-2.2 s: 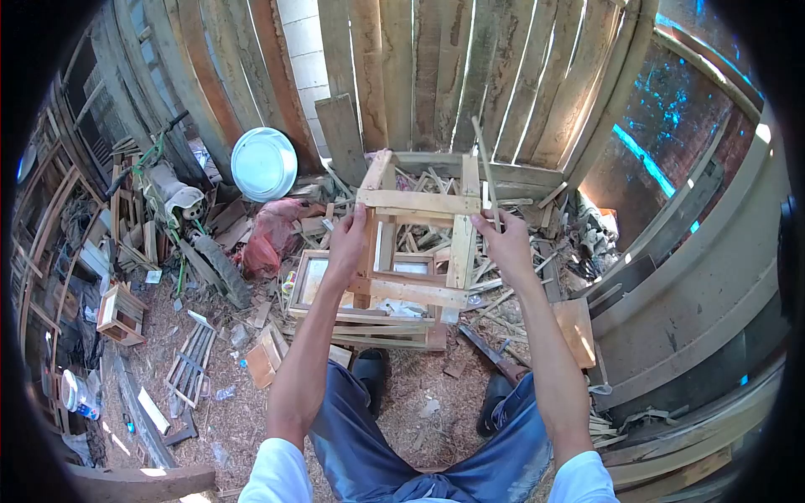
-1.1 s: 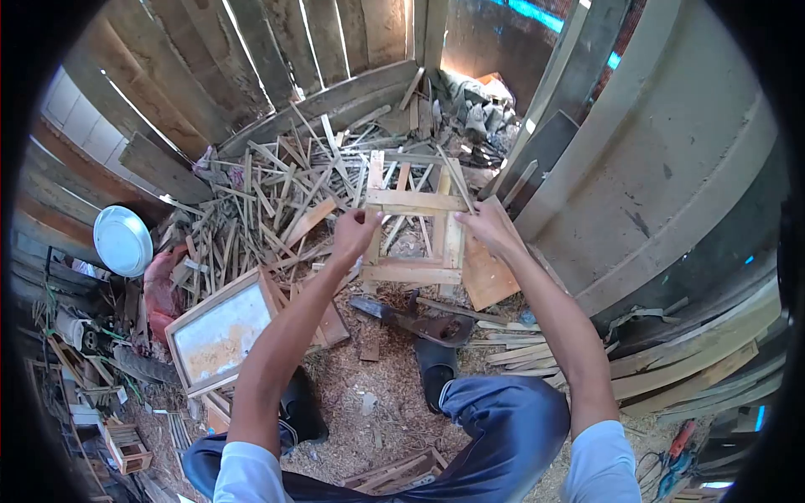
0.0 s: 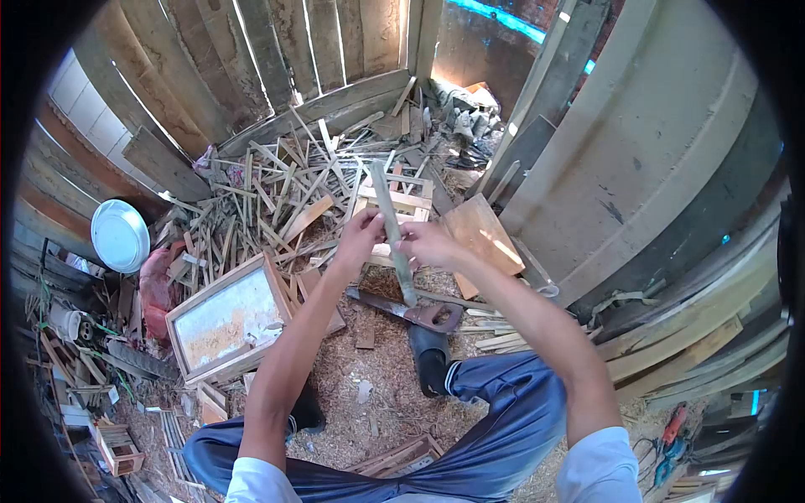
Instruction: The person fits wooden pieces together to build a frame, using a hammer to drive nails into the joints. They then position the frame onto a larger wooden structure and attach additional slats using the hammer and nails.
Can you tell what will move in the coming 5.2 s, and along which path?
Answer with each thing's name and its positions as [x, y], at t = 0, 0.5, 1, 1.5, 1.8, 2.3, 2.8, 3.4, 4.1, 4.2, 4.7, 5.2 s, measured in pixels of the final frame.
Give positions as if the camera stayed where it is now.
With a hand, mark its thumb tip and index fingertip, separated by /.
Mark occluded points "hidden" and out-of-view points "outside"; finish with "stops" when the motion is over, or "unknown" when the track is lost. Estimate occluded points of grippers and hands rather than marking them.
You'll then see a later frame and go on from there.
small wooden stool frame: [400, 207] [400, 207] [400, 207] [400, 207] [400, 207] [400, 207] [400, 207] [385, 217] [383, 222] [384, 223] [384, 218] [389, 216]
long thin wooden slat: [392, 233] [367, 313] [399, 272] [408, 255] [416, 254] [420, 229] [392, 227] [409, 179] [392, 199] [393, 198] [392, 198] [402, 196]
left hand: [382, 212]/[388, 213] [365, 300]/[368, 301] [399, 258]/[399, 258] [408, 259]/[407, 261] [415, 262]/[416, 263] [378, 229]/[379, 231] [360, 217]/[360, 218] [368, 186]/[358, 190] [364, 198]/[356, 203] [364, 200]/[353, 203] [399, 219]/[405, 222] [387, 221]/[384, 223]
right hand: [394, 243]/[394, 242] [420, 311]/[425, 308] [411, 252]/[415, 251] [412, 232]/[418, 223] [417, 231]/[421, 227] [435, 228]/[429, 221] [409, 238]/[404, 223] [412, 195]/[421, 186] [401, 217]/[406, 203] [402, 215]/[406, 203] [403, 217]/[414, 211] [405, 206]/[408, 195]

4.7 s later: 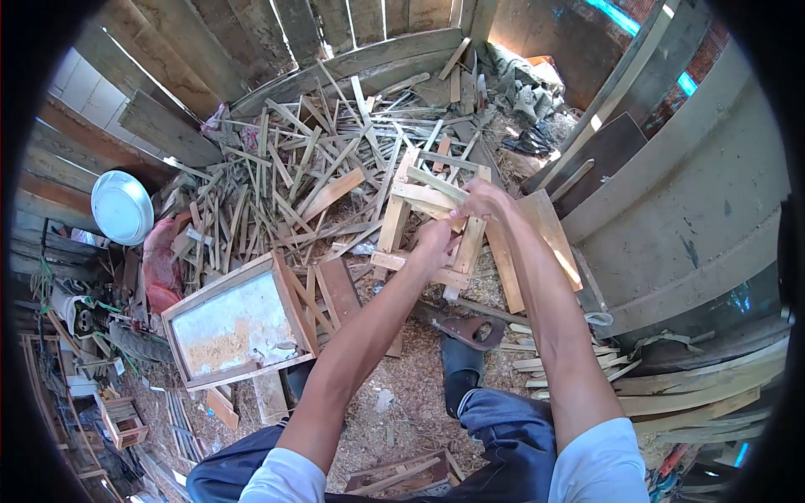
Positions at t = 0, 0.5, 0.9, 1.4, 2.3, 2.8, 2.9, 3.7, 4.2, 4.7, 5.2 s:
long thin wooden slat: [443, 187] [456, 186] [445, 191] [449, 189] [432, 173] [433, 129] [421, 125] [296, 318] [379, 333] [420, 350] [413, 348]
short flat wood piece: hidden [439, 210] [429, 223] [420, 213] [414, 194] [401, 176] [380, 180] [255, 341] [341, 305] [389, 332] [390, 330]
left hand: [449, 213]/[455, 217] [433, 213]/[429, 214] [425, 192]/[430, 206] [421, 196]/[427, 208] [407, 184]/[402, 182] [374, 157]/[374, 148] [348, 159]/[348, 153] [220, 326]/[210, 291] [355, 311]/[357, 313] [389, 328]/[384, 316] [391, 325]/[386, 320]
right hand: [456, 214]/[469, 206] [459, 200]/[463, 184] [449, 201]/[452, 184] [450, 206]/[455, 188] [431, 206]/[434, 198] [425, 191]/[436, 183] [411, 199]/[425, 184] [275, 375]/[292, 329] [366, 370]/[376, 348] [428, 327]/[431, 313] [476, 311]/[479, 300]

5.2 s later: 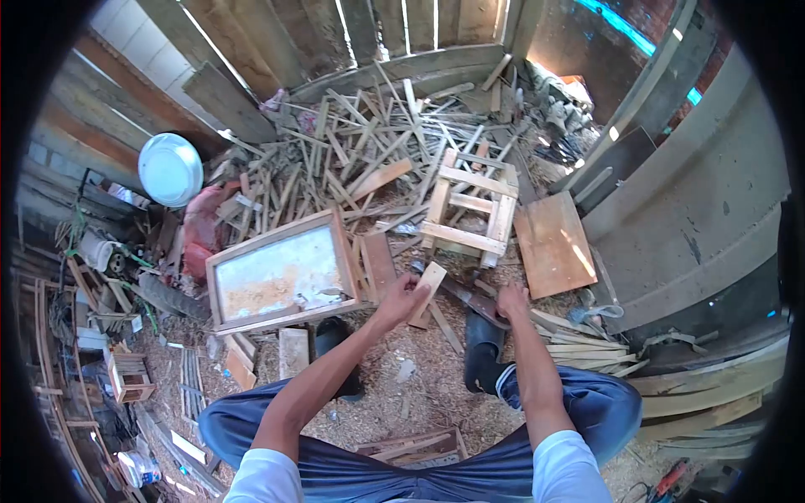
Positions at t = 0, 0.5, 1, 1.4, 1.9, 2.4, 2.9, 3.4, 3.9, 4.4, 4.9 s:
short flat wood piece: [426, 290] [313, 294] [323, 295] stops
hammer with wooden handle: [518, 306] [509, 296] [379, 289] [356, 309] [355, 304] [355, 306] [358, 302] [357, 306] [342, 303] [352, 301] [358, 296]
left hand: [428, 284]/[423, 282] [323, 304]/[306, 290] [333, 303]/[318, 282] stops
right hand: [500, 293]/[504, 285] [484, 280]/[492, 276] [378, 299]/[381, 311] [355, 320]/[366, 319] [354, 317]/[368, 318] [358, 313]/[371, 314] [354, 316]/[367, 316] [357, 314]/[371, 316] [344, 313]/[361, 311] [344, 314]/[359, 310] [363, 306]/[382, 304]

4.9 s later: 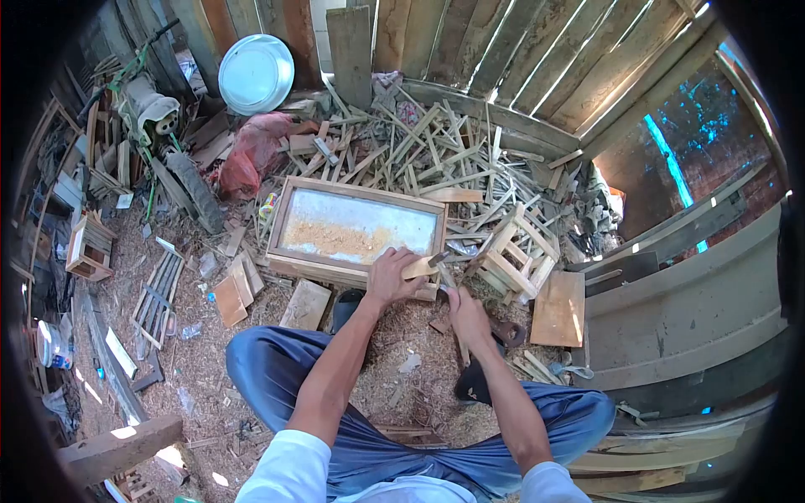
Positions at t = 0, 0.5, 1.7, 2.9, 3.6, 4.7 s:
short flat wood piece: [418, 268] [417, 256] [508, 289] [426, 262] [414, 243] [408, 234]
hammer with wooden handle: [448, 280] [526, 265] [551, 267] [471, 282] [463, 276] [441, 244]
left hand: [423, 277]/[420, 257] [416, 271]/[416, 244] [520, 285]/[513, 272] [427, 276]/[427, 248] [418, 253]/[408, 232] [409, 242]/[404, 222]
right hand: [453, 289]/[460, 295] [526, 266]/[531, 275] [545, 286]/[551, 273] [474, 295]/[477, 285] [468, 291]/[470, 282] [442, 262]/[450, 256]

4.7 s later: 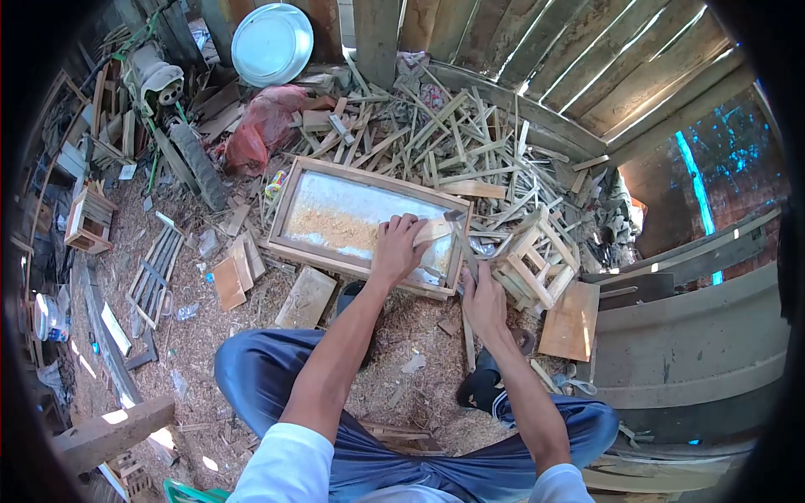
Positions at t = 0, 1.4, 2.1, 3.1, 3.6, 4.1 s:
short flat wood piece: [429, 233] [430, 232] [430, 233] [430, 232] [427, 232] [609, 254]
hammer with wooden handle: [465, 249] [471, 233] [474, 241] [468, 245] [609, 273] [695, 256]
left hand: [429, 241]/[425, 219] [427, 244]/[425, 222] [428, 245]/[427, 222] [429, 247]/[427, 226] [427, 237]/[420, 217] [635, 245]/[615, 216]
right hand: [465, 269]/[474, 263] [465, 258]/[475, 259] [473, 260]/[481, 258] [478, 260]/[487, 262] [606, 294]/[606, 297] [685, 269]/[669, 259]

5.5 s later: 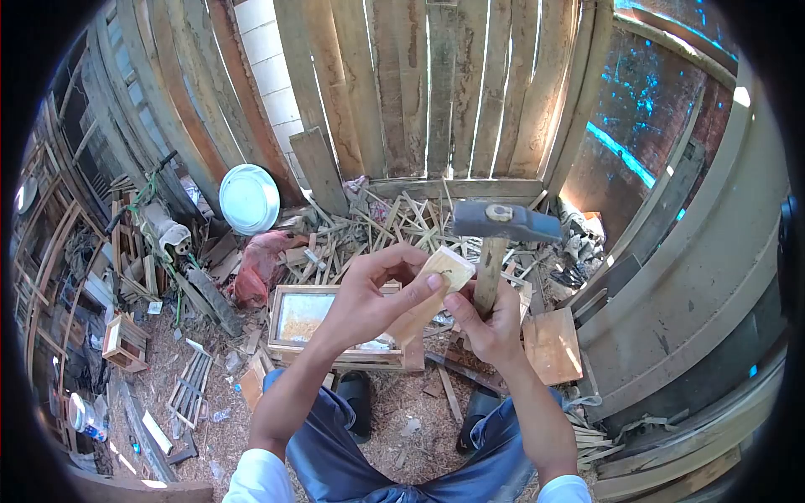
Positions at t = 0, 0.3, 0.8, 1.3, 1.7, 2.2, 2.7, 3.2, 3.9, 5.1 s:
short flat wood piece: [430, 294] [449, 284] [448, 288] [393, 297] [376, 304] [372, 319] stops
hammer with wooden handle: [493, 264] [526, 293] [534, 293] [455, 286] [430, 320] [399, 317] [401, 326] [402, 310] [403, 309] [401, 326]
left hand: [438, 278]/[435, 268] [443, 288]/[436, 259] [449, 290]/[446, 262] [394, 295]/[389, 282] [379, 310]/[369, 295] [373, 324]/[366, 311] stops
right hand: [445, 296]/[450, 280] [454, 302]/[461, 281] [460, 295]/[465, 278] [449, 308]/[450, 304] [428, 331]/[433, 329] [400, 331]/[408, 328] [407, 337]/[416, 335] [399, 328]/[409, 328] [399, 316]/[407, 314] [406, 336]/[417, 336]

